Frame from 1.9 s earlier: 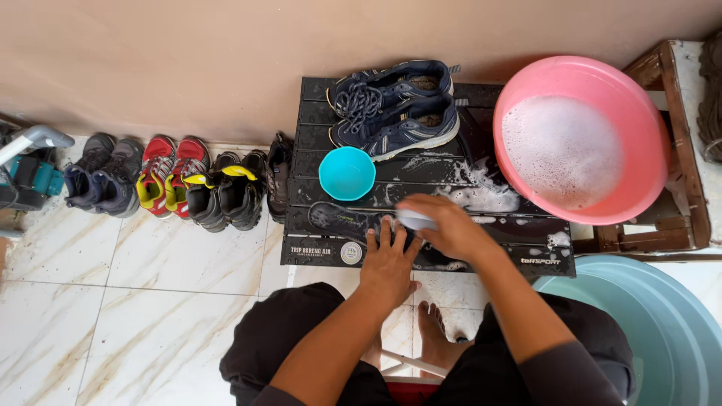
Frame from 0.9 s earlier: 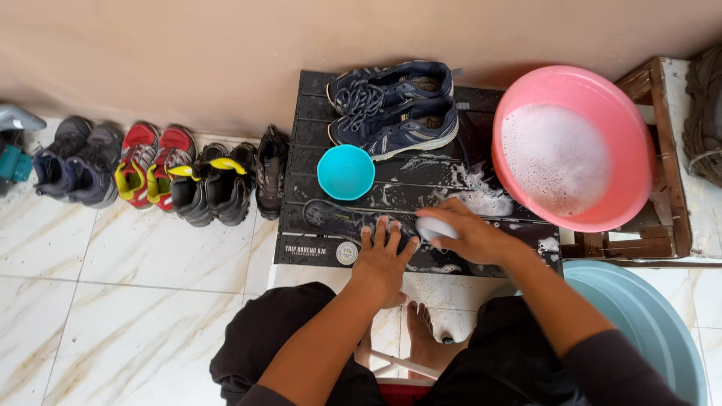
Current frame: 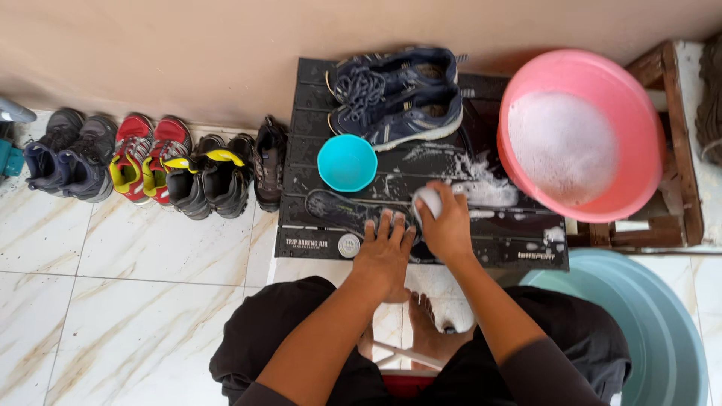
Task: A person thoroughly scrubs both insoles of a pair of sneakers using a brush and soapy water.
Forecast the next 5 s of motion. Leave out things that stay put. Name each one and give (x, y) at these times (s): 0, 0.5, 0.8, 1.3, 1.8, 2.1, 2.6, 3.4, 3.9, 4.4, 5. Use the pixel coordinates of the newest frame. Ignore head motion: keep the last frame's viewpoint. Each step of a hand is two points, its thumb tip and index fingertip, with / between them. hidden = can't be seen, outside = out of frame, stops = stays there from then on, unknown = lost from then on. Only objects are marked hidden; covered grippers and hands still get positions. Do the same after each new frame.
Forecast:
dark shoe insole: (370, 219) (371, 220) (371, 220) (370, 220) (386, 226) stops
white scrub brush: (426, 204) (426, 228) (427, 232) (426, 217) (446, 208) (433, 202) (426, 203) (395, 207) (446, 204) (416, 204) (433, 204)
left hand: (408, 294)/(412, 231) (403, 290)/(411, 231) (403, 291)/(409, 232) (404, 297)/(411, 228) (413, 309)/(433, 241) (412, 308)/(435, 240) (416, 317)/(440, 240) (418, 311)/(440, 244) (414, 311)/(439, 240) (417, 313)/(443, 241) (416, 302)/(439, 238)
right hand: (420, 201)/(429, 187) (417, 228)/(430, 210) (419, 230)/(433, 213) (418, 215)/(431, 200) (437, 216)/(435, 195) (425, 215)/(421, 192) (415, 214)/(412, 193) (391, 217)/(383, 197) (440, 216)/(434, 196) (410, 214)/(404, 190) (425, 214)/(420, 191)

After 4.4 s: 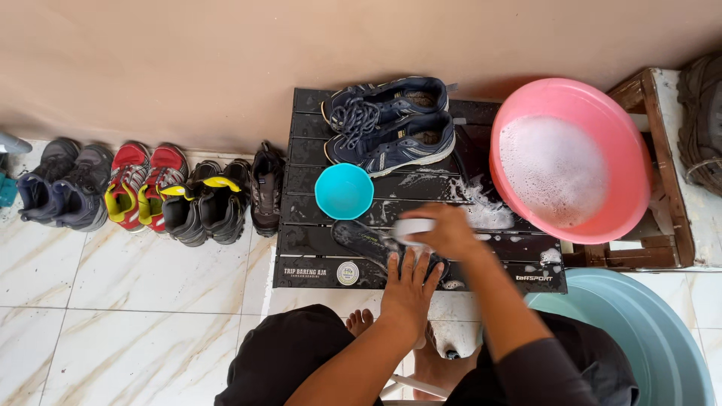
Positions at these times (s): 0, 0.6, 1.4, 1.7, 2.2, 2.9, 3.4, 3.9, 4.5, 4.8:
dark shoe insole: (389, 249) (386, 248) (388, 245) (396, 247) (451, 235) (474, 252) (489, 232) (506, 231) (462, 227) (453, 211)
white scrub brush: (413, 230) (433, 231) (474, 243) (489, 247) hidden hidden (519, 239) stops
left hand: (416, 340)/(440, 266) (415, 329)/(436, 263) (405, 272)/(402, 232) (419, 254)/(419, 242) (444, 223)/(452, 214) (448, 264)/(466, 231) (436, 267)/(452, 256) (430, 281)/(461, 255) (407, 235)/(415, 212) (415, 230)/(410, 188)
right hand: (406, 239)/(400, 215) (422, 239)/(416, 216) (466, 237)/(465, 216) (458, 234)/(454, 207) (467, 219)/(479, 192) (493, 201)/(495, 192) (530, 184)/(539, 185) (548, 179)/(553, 180) (524, 201)/(513, 195) (502, 219)/(526, 169)

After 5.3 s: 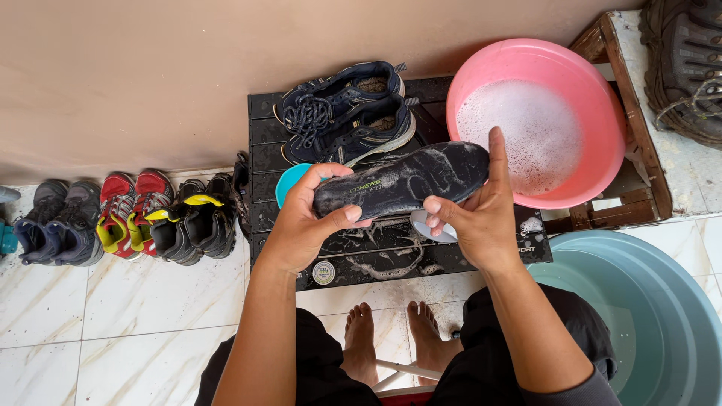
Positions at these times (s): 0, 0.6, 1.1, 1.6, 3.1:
dark shoe insole: (403, 183) (399, 189) (413, 193) (414, 190) (253, 214)
white scrub brush: (434, 227) (434, 227) (434, 227) (434, 227) (417, 253)
left hand: (360, 210)/(349, 172) (362, 224)/(349, 172) (351, 183)/(350, 205) (323, 171)/(335, 207) (257, 204)/(243, 181)
right hand: (429, 205)/(493, 139) (437, 201)/(444, 159) (467, 189)/(463, 198) (484, 200)/(469, 173) (429, 206)/(418, 184)

